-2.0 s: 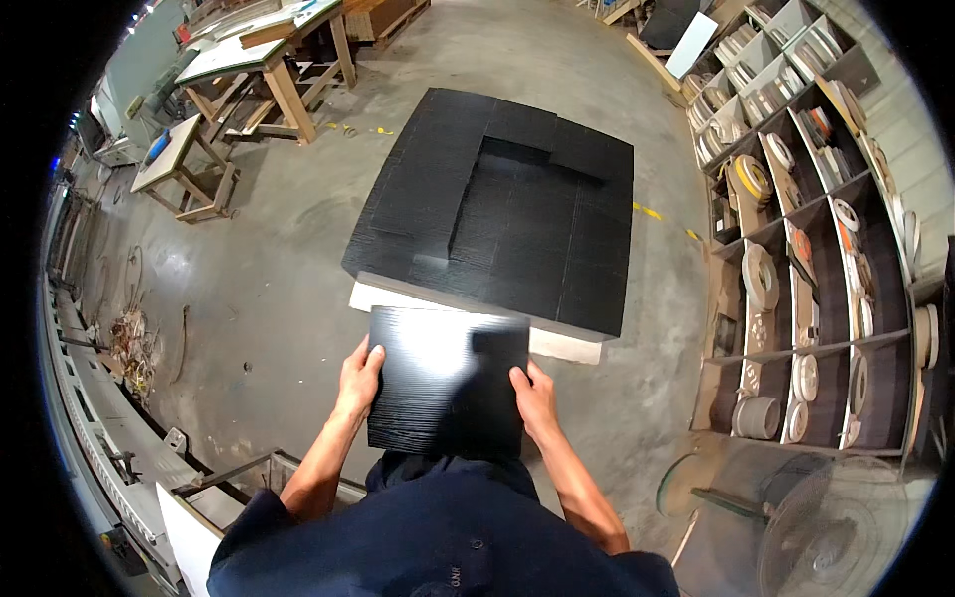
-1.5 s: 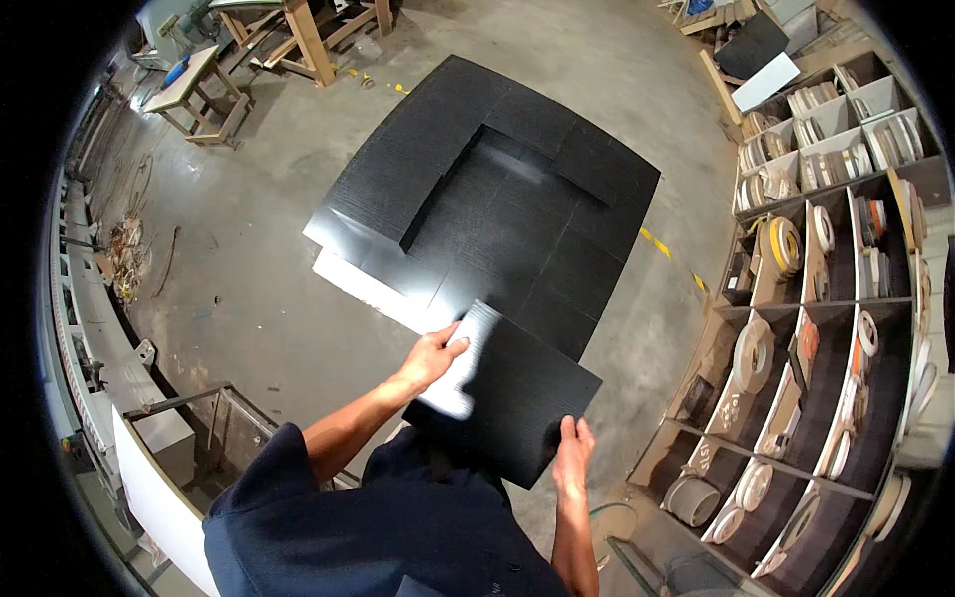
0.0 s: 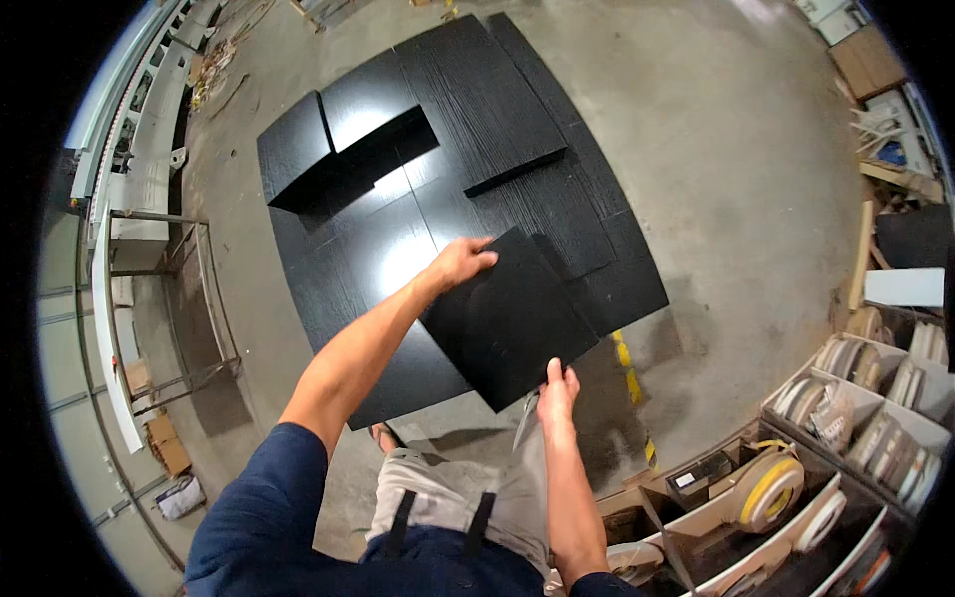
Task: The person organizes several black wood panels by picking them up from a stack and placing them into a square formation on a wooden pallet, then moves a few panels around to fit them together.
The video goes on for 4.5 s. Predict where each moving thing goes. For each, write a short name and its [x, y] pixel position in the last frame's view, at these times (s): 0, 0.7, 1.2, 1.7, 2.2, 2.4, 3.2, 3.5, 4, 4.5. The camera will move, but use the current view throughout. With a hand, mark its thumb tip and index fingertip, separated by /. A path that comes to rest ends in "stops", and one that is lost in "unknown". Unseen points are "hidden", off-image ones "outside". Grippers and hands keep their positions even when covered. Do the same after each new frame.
bunch of black wood panels: [507, 318] [536, 256] [540, 243] [542, 240] [545, 240] [545, 236] [569, 227] [545, 224] stops
left hand: [493, 260]/[494, 244] [507, 264]/[495, 271] [506, 250]/[499, 254] [506, 259]/[495, 268] [512, 258]/[503, 266] [512, 252]/[488, 260] [452, 233]/[438, 240] [336, 222]/[323, 230] [280, 193]/[268, 198] [278, 199]/[280, 195]
right hand: [554, 359]/[552, 358] [574, 300]/[573, 299] [582, 284]/[579, 286] [592, 232]/[595, 232] [598, 231]/[600, 236] [590, 219]/[603, 221] [593, 182]/[615, 166] [488, 224]/[491, 193] [335, 149]/[345, 133] [340, 150]/[350, 133]

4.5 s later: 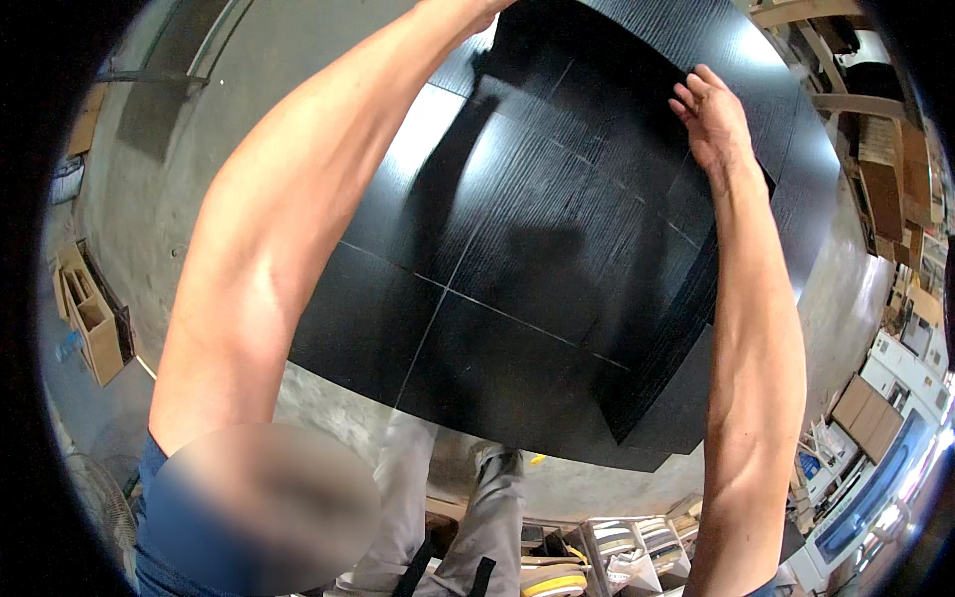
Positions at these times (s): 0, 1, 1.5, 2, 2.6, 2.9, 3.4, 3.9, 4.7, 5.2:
bunch of black wood panels: [675, 396] [670, 398] [682, 389] [680, 381] [695, 389] [698, 392] [703, 399] stops
black wood panel: hidden hidden hidden hidden hidden [715, 429] [519, 418] [527, 388] [534, 399] [534, 399]
left hand: outside [620, 383]/[614, 361] [639, 369]/[636, 355] [637, 363]/[631, 340] [655, 371]/[640, 333] [653, 398]/[642, 358] [446, 375]/[440, 354] [452, 364]/[432, 340] [198, 238]/[201, 246] [188, 127]/[191, 136]
right hand: [688, 76]/[699, 68] [648, 460]/[651, 451] [687, 419]/[692, 408] [690, 415]/[690, 402] [701, 420]/[708, 403] [712, 443]/[720, 426] [540, 441]/[548, 427] [538, 417]/[559, 406] [380, 448]/[400, 447] [311, 338]/[332, 342]

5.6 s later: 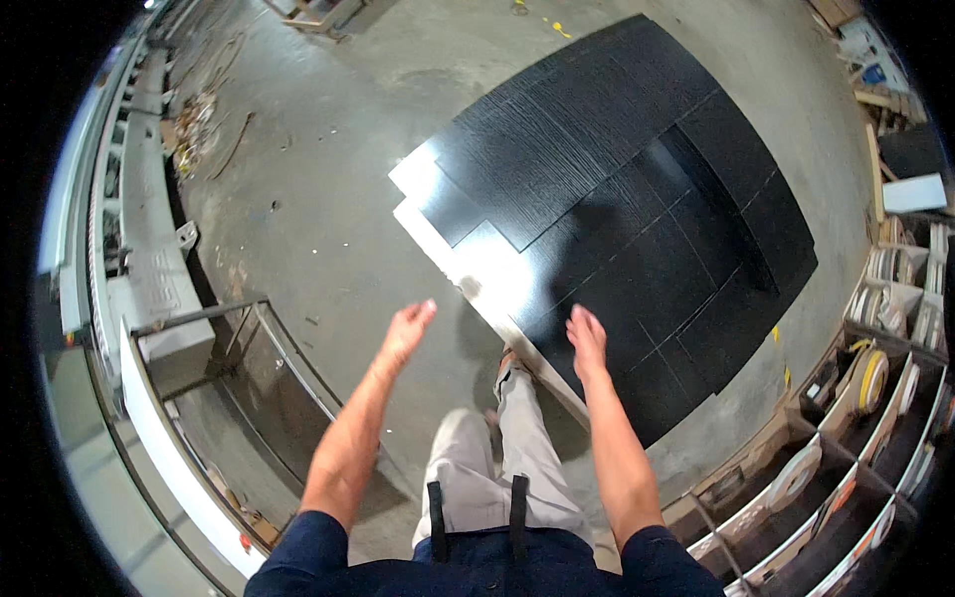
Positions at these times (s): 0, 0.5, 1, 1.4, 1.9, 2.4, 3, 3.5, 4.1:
small stack of black wood panels: [507, 176] [526, 179] [526, 189] [534, 235] [596, 278] [658, 248] [664, 235] stops
left hand: [432, 307]/[425, 308] [473, 147]/[467, 157] [482, 169]/[472, 173] [480, 226]/[474, 228] [547, 267]/[537, 256] [621, 225]/[606, 221] [622, 211]/[601, 204] [616, 224]/[596, 218] [622, 226]/[593, 213]
right hand: [577, 310]/[575, 309] [560, 221]/[565, 236] [555, 228]/[554, 240] [565, 277]/[567, 286] [621, 323]/[619, 328] [677, 293]/[668, 306] [686, 280]/[673, 295] [691, 282]/[677, 295] [691, 284]/[681, 298]

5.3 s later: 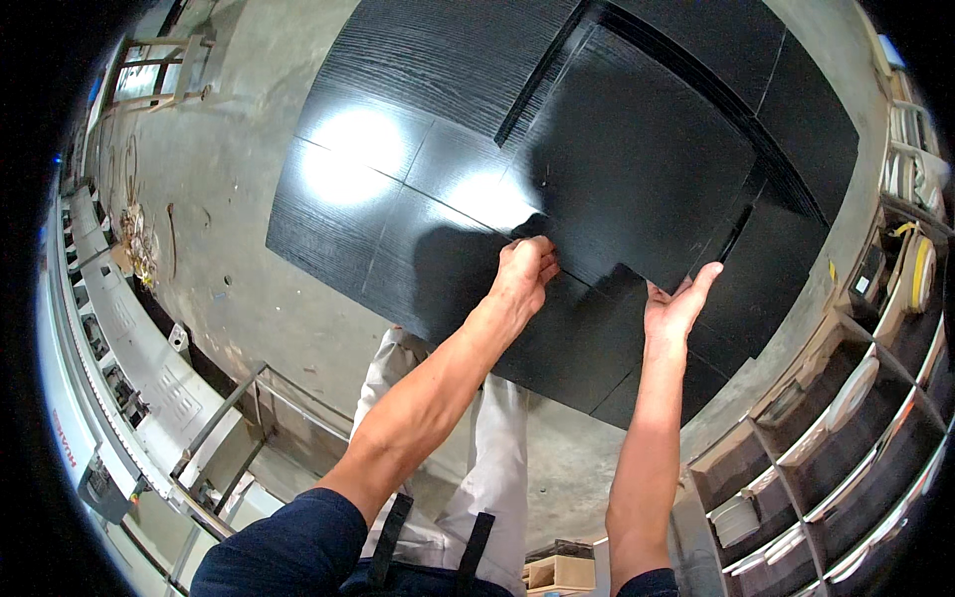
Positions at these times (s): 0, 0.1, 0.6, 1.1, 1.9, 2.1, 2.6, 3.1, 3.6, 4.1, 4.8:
small stack of black wood panels: [639, 157] [642, 151] [640, 133] [649, 135] [647, 142] [660, 147] [662, 143] [664, 140] [643, 137] [634, 115] [634, 115]
thick stack of black wood panels: [451, 57] [451, 57] [451, 57] [451, 57] [451, 57] [454, 45] [466, 60] [462, 58] [440, 68] [439, 35] [439, 35]
left hand: [549, 245]/[549, 244] [550, 236]/[551, 233] [551, 208]/[554, 202] [552, 195]/[561, 193] [326, 59]/[320, 60] [362, 16]/[375, 38] [389, 25]/[394, 49] [327, 52]/[333, 57] [494, 161]/[504, 152] [461, 209]/[471, 210] [325, 404]/[295, 363]
right hand: [724, 270]/[699, 254] [726, 263]/[702, 250] [741, 229]/[716, 215] [723, 252]/[692, 241] [735, 229]/[707, 231] [749, 188]/[725, 195] [740, 176]/[721, 177] [739, 268]/[702, 253] [709, 262]/[642, 234] [710, 269]/[646, 243] [546, 409]/[542, 406]

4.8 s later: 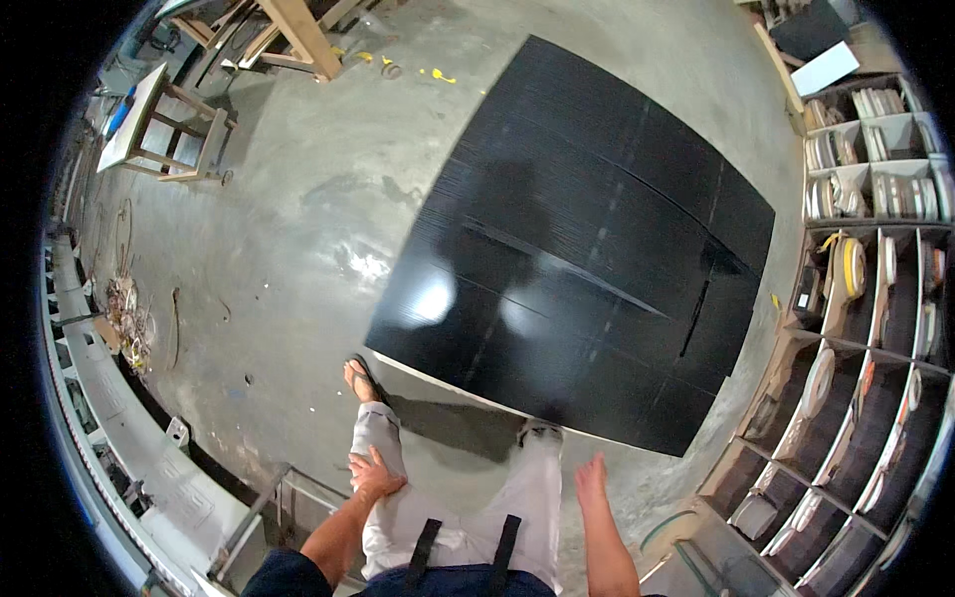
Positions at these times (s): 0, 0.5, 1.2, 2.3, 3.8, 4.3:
small stack of black wood panels: [645, 242] [645, 242] [645, 242] [645, 242] [655, 257] [648, 264]
left hand: [408, 485]/[369, 451] [302, 437]/[308, 438] [270, 215]/[273, 223] outside/[499, 1] [699, 141]/[665, 140] [705, 140]/[674, 148]
right hand: [601, 453]/[590, 457] [460, 424]/[473, 427] [449, 382]/[435, 393] [362, 246]/[354, 233] [627, 324]/[589, 338] [627, 337]/[586, 341]

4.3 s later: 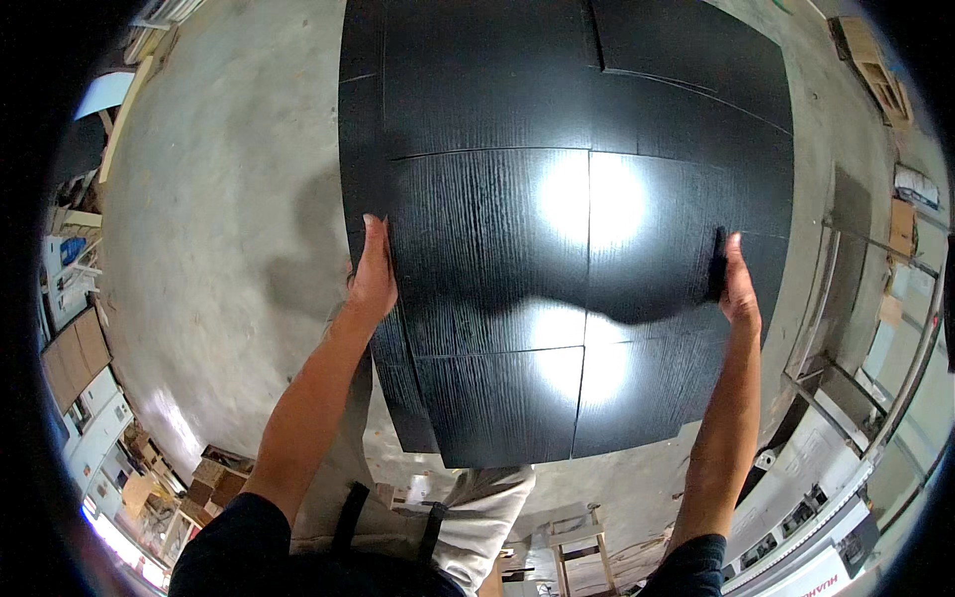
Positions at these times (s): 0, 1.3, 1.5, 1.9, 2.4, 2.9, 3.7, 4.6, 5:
left hand: [369, 215]/[395, 221] [401, 248]/[411, 250] [405, 239]/[411, 244] [379, 173]/[407, 182] [393, 164]/[419, 166] [373, 202]/[409, 188] [401, 303]/[411, 296] [610, 334]/[621, 271] [601, 331]/[630, 279]
right hand: [733, 235]/[716, 244] [745, 239]/[724, 245] [739, 239]/[725, 250] [733, 323]/[740, 317] [600, 391]/[642, 383] [585, 384]/[630, 376] [601, 460]/[575, 441] [623, 450]/[594, 410] unknown

